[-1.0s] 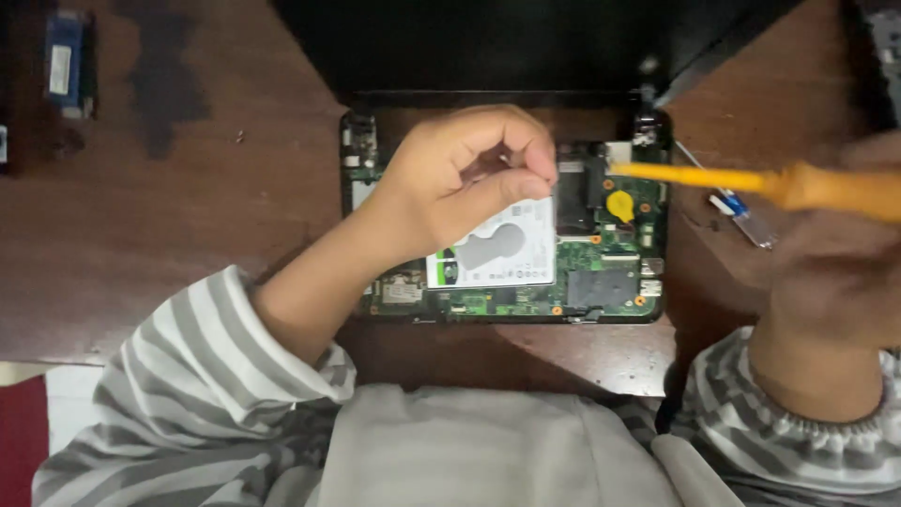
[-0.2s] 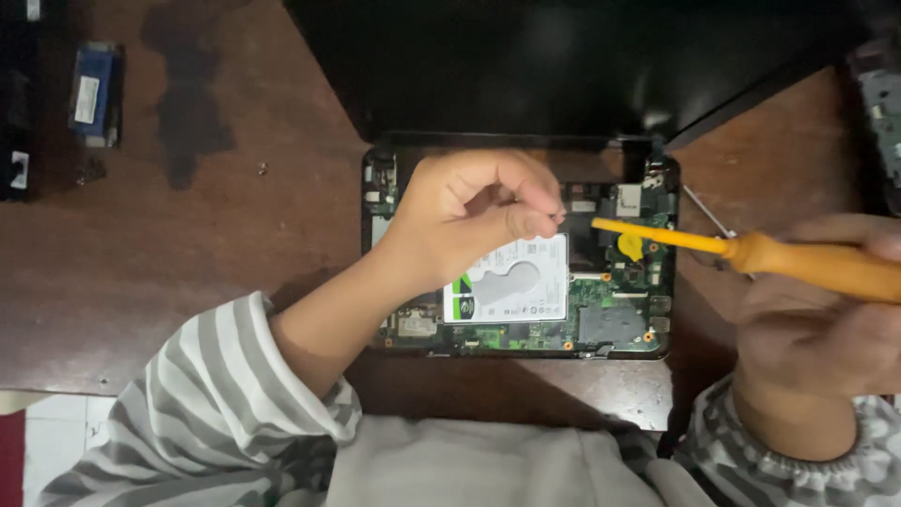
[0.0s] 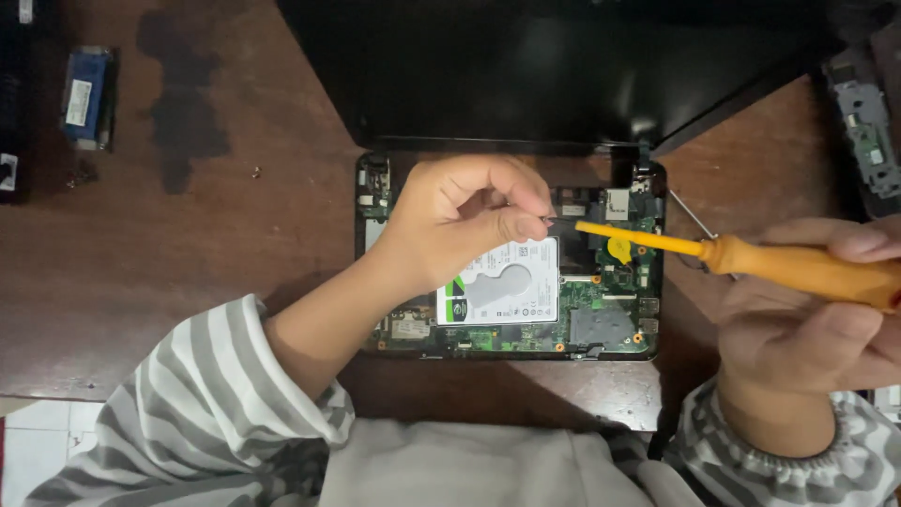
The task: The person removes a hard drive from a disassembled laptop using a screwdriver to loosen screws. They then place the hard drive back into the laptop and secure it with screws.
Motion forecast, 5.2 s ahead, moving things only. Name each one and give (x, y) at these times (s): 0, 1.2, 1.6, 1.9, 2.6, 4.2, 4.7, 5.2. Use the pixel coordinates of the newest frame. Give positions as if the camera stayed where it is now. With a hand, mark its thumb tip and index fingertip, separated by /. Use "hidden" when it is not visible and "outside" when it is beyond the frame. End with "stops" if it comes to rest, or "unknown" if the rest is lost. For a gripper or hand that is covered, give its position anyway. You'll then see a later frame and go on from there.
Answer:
yellow screwdriver: (746, 258) (731, 251) (796, 253) (858, 297) (756, 321) (722, 250) (701, 256) (695, 243)
hard drive with white and green label: (498, 283) (498, 283) (503, 287) (522, 264) (544, 235) stops
small screw: (549, 220) (548, 197) (609, 171) (701, 182) (570, 266) (575, 232) (567, 240) (570, 238)
left hand: (543, 232)/(537, 216) (548, 245)/(559, 178) (494, 333)/(531, 267) (497, 299)/(483, 280) (533, 243)/(499, 234) (534, 248)/(507, 234) stops
right hand: (862, 312)/(872, 248) (837, 291)/(874, 271) outside outside (859, 364)/(891, 336) (772, 273)/(790, 249) (731, 289)/(753, 231) (748, 254)/(721, 247)

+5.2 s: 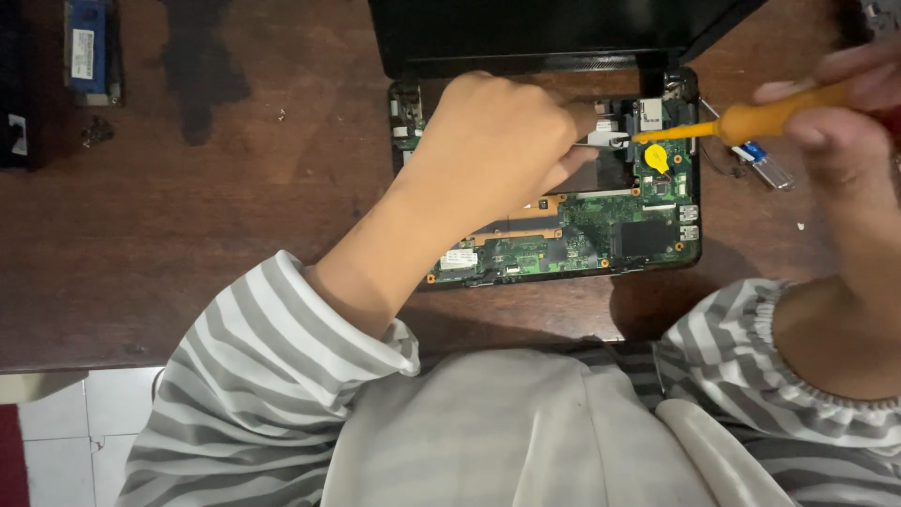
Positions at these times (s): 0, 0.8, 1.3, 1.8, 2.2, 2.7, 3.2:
yellow screwdriver: (753, 121) (755, 114) (740, 95) (743, 98) (754, 69) (772, 64) (754, 79)
small screw: (618, 141) (617, 134) (598, 150) (612, 131) (650, 100) (633, 109) (633, 109)
right hand: (815, 116)/(778, 123) (839, 97)/(840, 83) (796, 120)/(813, 32) (812, 121)/(830, 26) (813, 93)/(793, 57) (847, 57)/(818, 26) (766, 109)/(789, 60)

